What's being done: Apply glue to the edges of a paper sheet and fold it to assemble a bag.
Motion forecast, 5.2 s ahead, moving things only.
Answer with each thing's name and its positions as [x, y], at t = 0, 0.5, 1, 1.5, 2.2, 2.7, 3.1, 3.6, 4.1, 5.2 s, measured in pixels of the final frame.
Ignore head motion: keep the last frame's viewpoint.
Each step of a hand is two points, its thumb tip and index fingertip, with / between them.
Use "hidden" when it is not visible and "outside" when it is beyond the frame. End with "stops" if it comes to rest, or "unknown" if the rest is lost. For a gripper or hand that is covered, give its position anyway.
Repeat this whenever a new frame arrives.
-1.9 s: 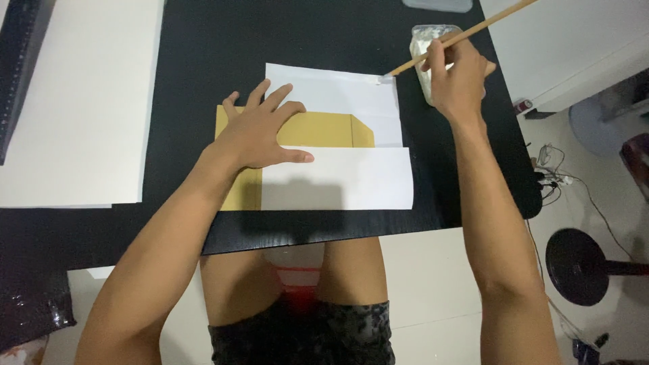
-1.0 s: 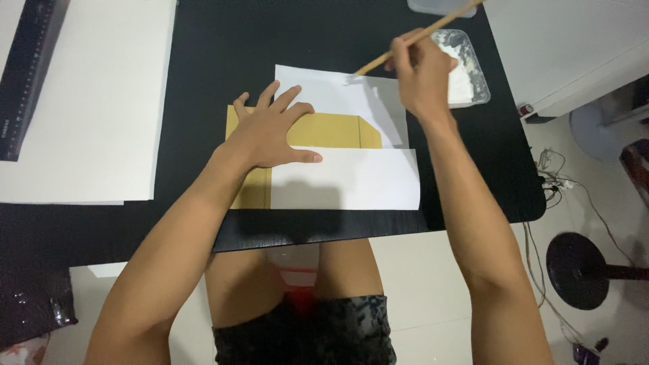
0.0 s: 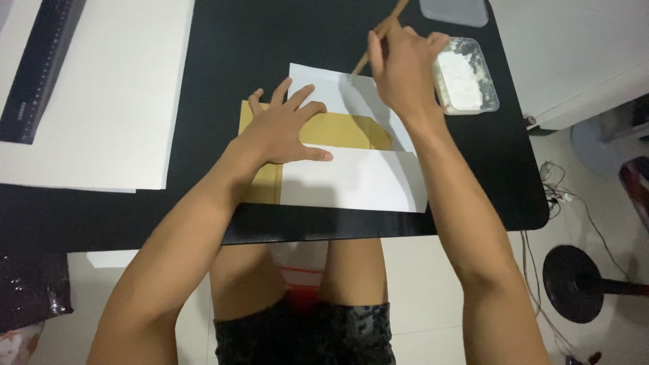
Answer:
wooden glue brush: [381, 33] [353, 36] [487, 53] [560, 53] [506, 55] [558, 58] [551, 60] [513, 61] [493, 58] [481, 55]
right hand: [371, 33]/[373, 44] [351, 28]/[347, 36] [462, 54]/[455, 61] [539, 55]/[528, 62] [465, 61]/[459, 65] [529, 57]/[526, 60] [520, 56]/[518, 58] [475, 62]/[466, 67] [477, 52]/[473, 59] [455, 51]/[442, 64]

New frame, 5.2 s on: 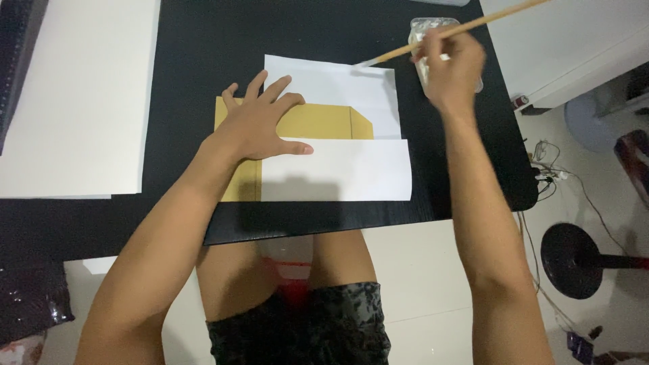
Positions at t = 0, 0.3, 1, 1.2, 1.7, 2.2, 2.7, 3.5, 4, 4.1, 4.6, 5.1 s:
wooden glue brush: [453, 31] [461, 31] [494, 71] [461, 97] [449, 104] stops
yellow-brown cardboard template: [296, 124] [297, 125] [298, 122] [296, 122] [301, 124] [283, 117] [274, 107] [274, 92] stops
left hand: [312, 150]/[303, 105] [312, 150]/[303, 106] [313, 148]/[304, 105] [312, 147]/[304, 104] [308, 150]/[306, 109] [306, 225]/[292, 204] [298, 195]/[275, 178] [287, 173]/[274, 157] [291, 177]/[275, 159] stops
right hand: [429, 29]/[418, 44] [425, 38]/[412, 58] [472, 61]/[465, 55] [447, 89]/[456, 65] [531, 107]/[547, 69] [364, 122]/[355, 102] [379, 126]/[371, 109] [422, 124]/[412, 108] [415, 142]/[407, 127] [412, 145]/[405, 125] [392, 141]/[403, 125] [407, 82]/[468, 39]

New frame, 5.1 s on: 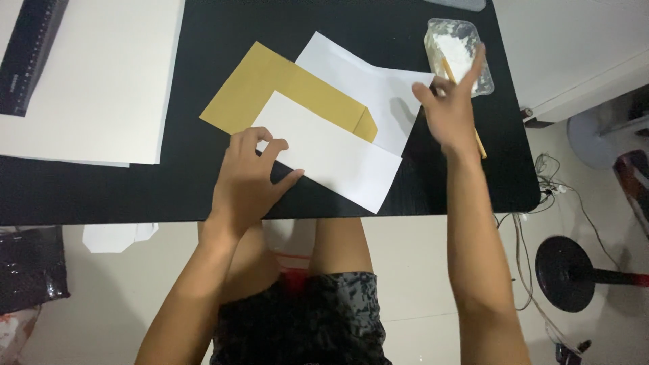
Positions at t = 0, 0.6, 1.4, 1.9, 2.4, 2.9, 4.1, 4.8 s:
white paper sheet: [337, 128] [335, 129] [332, 129] [330, 128] [327, 125] [328, 123] [326, 115] [333, 114]
yellow-brown cardboard template: [286, 83] [282, 82] [277, 84] [241, 88] [240, 86] [241, 84] [244, 82] [246, 67]
left hand: [299, 170]/[284, 149] [300, 173]/[282, 149] [304, 179]/[309, 160] [319, 168]/[319, 136] [317, 167]/[309, 130] [318, 165]/[307, 129] [315, 161]/[308, 127] [303, 131]/[281, 97]
right hand: [417, 84]/[481, 46] [381, 63]/[385, 58] [372, 56]/[370, 59] [344, 112]/[342, 110] [340, 117]/[339, 117] [342, 122]/[339, 120] [316, 152]/[340, 121] [388, 164]/[407, 140]

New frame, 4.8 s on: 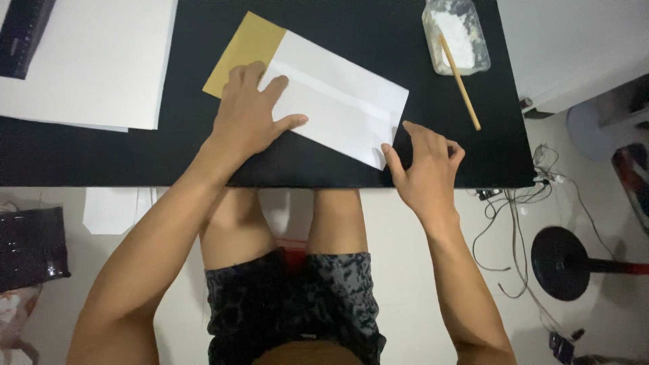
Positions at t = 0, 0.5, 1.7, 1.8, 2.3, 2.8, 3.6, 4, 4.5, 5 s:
white paper sheet: [333, 99] [330, 98] [321, 99] [321, 100] [323, 103] [322, 104] [324, 101] [321, 100] [318, 109] [301, 120]
yellow-brown cardboard template: [246, 51] [242, 51] [262, 28] [263, 30] [267, 29] [264, 27] [264, 26] [273, 19] [276, 24] [289, 37]
left hand: [302, 117]/[280, 82] [295, 119]/[260, 72] [276, 79]/[270, 48] [276, 81]/[270, 55] [276, 81]/[270, 49] [276, 77]/[271, 47] [274, 74]/[271, 48] [274, 72]/[271, 45] [275, 71]/[281, 53] [278, 79]/[282, 60]
right hand: [386, 149]/[405, 125] [284, 133]/[304, 100] [253, 165]/[283, 120] [267, 181]/[296, 138] [323, 153]/[337, 174] [287, 79]/[318, 48] [370, 139]/[395, 109] [337, 88]/[334, 63] [331, 88]/[327, 76] [329, 96]/[323, 81]

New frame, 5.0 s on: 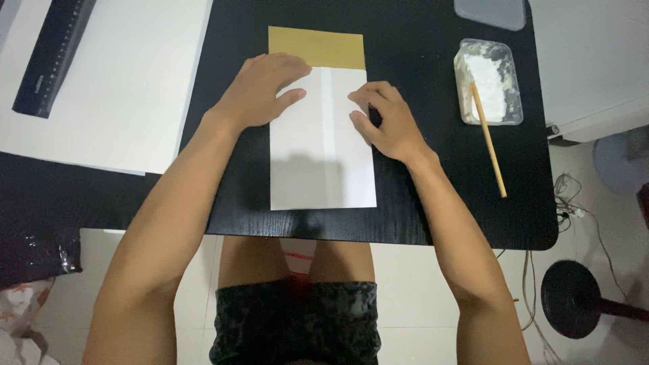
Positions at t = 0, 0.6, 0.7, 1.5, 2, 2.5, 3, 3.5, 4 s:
white paper sheet: [321, 136] [323, 127] [323, 126] [328, 127] [327, 121] stops
yellow-brown cardboard template: [317, 49] [310, 42] [310, 42] [314, 41] [313, 43] [312, 41] [309, 39] stops
left hand: [302, 91]/[308, 71] [298, 84]/[302, 71] [298, 83]/[303, 69] [302, 81]/[305, 65] [302, 78]/[304, 61] [305, 74]/[306, 66] [307, 74]/[307, 67] [307, 74]/[307, 72] [310, 89]/[307, 75]
right hand: [353, 114]/[349, 97] [248, 197]/[272, 138] [245, 205]/[269, 149] [330, 168]/[360, 149] [353, 216]/[374, 186] [310, 232]/[324, 197] [287, 224]/[305, 194] [287, 217]/[307, 200] [289, 207]/[312, 196]

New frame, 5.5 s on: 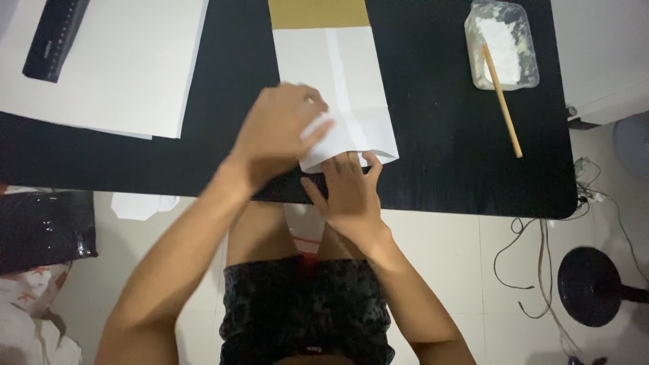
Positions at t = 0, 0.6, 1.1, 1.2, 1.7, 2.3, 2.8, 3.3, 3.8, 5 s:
white paper sheet: [333, 95] [335, 100] [333, 96] [333, 98] [332, 95] [333, 93] [331, 91] [327, 90] [324, 90] [322, 79]
left hand: [332, 121]/[323, 115] [333, 91]/[359, 96] [333, 96]/[353, 108] [312, 101]/[330, 109] [275, 112]/[287, 112] [281, 111]/[284, 118] [293, 110]/[293, 115] [296, 111]/[300, 111] [292, 110]/[299, 103] [287, 95]/[292, 88]
right hand: [306, 184]/[323, 168] [305, 177]/[328, 180] [301, 182]/[320, 167] [303, 182]/[321, 170] [302, 179]/[319, 168] [301, 174]/[319, 163] [300, 174]/[325, 184] [303, 172]/[313, 138] [305, 164]/[314, 126] [391, 109]/[377, 80]

